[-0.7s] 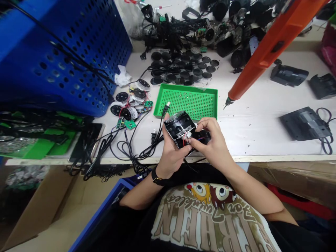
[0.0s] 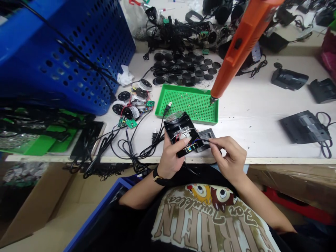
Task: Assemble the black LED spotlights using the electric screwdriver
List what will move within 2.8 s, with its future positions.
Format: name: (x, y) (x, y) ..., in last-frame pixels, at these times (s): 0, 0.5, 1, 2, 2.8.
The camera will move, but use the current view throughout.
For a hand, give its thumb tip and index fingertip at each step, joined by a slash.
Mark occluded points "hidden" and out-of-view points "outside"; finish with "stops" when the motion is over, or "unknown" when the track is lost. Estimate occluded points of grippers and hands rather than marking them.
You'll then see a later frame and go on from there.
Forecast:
black spotlight body with LED and power cord: (182, 134) (180, 135) (175, 133) (177, 133) (193, 140)
left hand: (191, 138)/(178, 116) (200, 141)/(164, 119) unknown
right hand: (212, 145)/(208, 142) (204, 142)/(198, 143) (201, 149)/(192, 144) (199, 149)/(190, 142) (209, 132)/(205, 126)

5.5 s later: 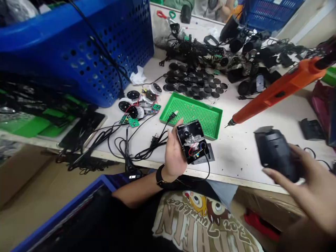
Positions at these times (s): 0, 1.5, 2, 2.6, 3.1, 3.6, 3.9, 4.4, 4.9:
black spotlight body with LED and power cord: (192, 141) (184, 146) (184, 145) (180, 145) (187, 146) (188, 145) (187, 144) (179, 137) (182, 136)
curved black plastic cover: (277, 154) (190, 142) (190, 142) (186, 145) (193, 143) (194, 143) (194, 142) (187, 134) (188, 134)
left hand: (169, 129)/(183, 119) (172, 135)/(177, 123) (169, 133)/(177, 123) (171, 155)/(169, 127) (185, 146)/(178, 126) (193, 146)/(179, 126) (185, 136)/(179, 123) (170, 125)/(185, 120) (172, 126)/(189, 123)
right hand: (253, 172)/(271, 145) (191, 155)/(204, 129) (190, 156)/(205, 130) (189, 165)/(205, 133) (197, 161)/(204, 133) (197, 161)/(203, 132) (197, 155)/(203, 128) (193, 144)/(197, 125) (197, 142)/(195, 122)

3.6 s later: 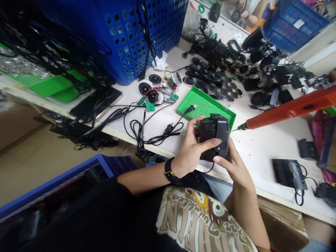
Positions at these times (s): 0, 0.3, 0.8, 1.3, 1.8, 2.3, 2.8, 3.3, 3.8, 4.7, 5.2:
black spotlight body with LED and power cord: (207, 139) (207, 137) (198, 129) (202, 129) (207, 134) (214, 144) (207, 139) (202, 135) (205, 129) (213, 140) (213, 142)
curved black plastic cover: (217, 137) (217, 136) (207, 128) (208, 128) (218, 133) (226, 143) (217, 140) (207, 133) (209, 127) (218, 140) (217, 143)
left hand: (221, 139)/(203, 118) (213, 129)/(203, 116) (191, 116)/(204, 115) (192, 118)/(208, 118) (203, 123)/(204, 114) (211, 151)/(207, 121) (201, 130)/(202, 116) (218, 133)/(205, 120) (209, 126)/(207, 122) (224, 156)/(213, 130) (227, 156)/(217, 135)
right hand: (213, 156)/(220, 130) (215, 150)/(222, 126) (216, 138)/(217, 121) (222, 137)/(218, 119) (211, 153)/(231, 123) (217, 166)/(241, 144) (203, 164)/(233, 136) (197, 154)/(215, 125) (218, 153)/(220, 152) (225, 159)/(217, 139) (230, 153)/(225, 139)

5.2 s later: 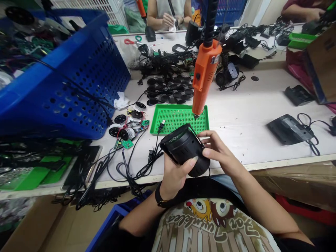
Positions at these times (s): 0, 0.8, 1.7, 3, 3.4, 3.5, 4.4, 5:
black spotlight body with LED and power cord: (182, 150) (195, 153) (180, 137) (205, 156) (206, 174) (211, 174) (214, 156) (199, 135)
curved black plastic cover: (186, 149) (198, 153) (181, 142) (207, 161) (212, 170) (216, 172) (216, 159) (200, 136)
left hand: (197, 158)/(184, 141) (207, 163)/(190, 140) (171, 131)/(176, 128) unknown
right hand: (198, 153)/(197, 138) (199, 145)/(193, 139) (199, 144)/(200, 133) (225, 137)/(213, 149) (229, 139)/(211, 153) (229, 140)/(212, 154) (221, 141)/(209, 137) (228, 138)/(221, 130)

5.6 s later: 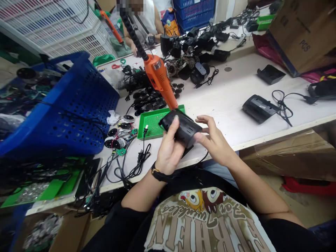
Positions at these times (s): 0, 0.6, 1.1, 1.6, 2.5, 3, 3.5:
black spotlight body with LED and power cord: (179, 127) (234, 74) (232, 105) (234, 122) (244, 120) (256, 116) (265, 118)
curved black plastic cover: (182, 127) (244, 76) (234, 104) (237, 120) (245, 119) (258, 115) (267, 117)
left hand: (179, 117)/(181, 116) (235, 187)/(236, 158) (238, 125)/(227, 125) (249, 119)/(237, 106) (257, 112)/(245, 108) (272, 106)/(252, 99) (281, 108)/(258, 100)
right hand: (195, 132)/(196, 120) (292, 69)/(240, 87) (244, 105)/(244, 106) (247, 124)/(252, 120) (263, 113)/(269, 108) (278, 106)/(281, 105) (290, 104)/(290, 104)

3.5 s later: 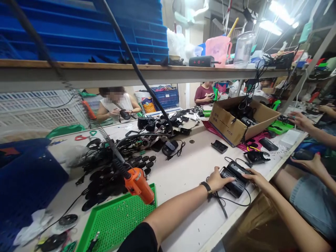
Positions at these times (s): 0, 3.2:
black spotlight housing: (256, 157) (250, 151)
left hand: (237, 179)/(220, 168) outside/(143, 247)
right hand: (241, 173)/(242, 170) (251, 161)/(243, 144)

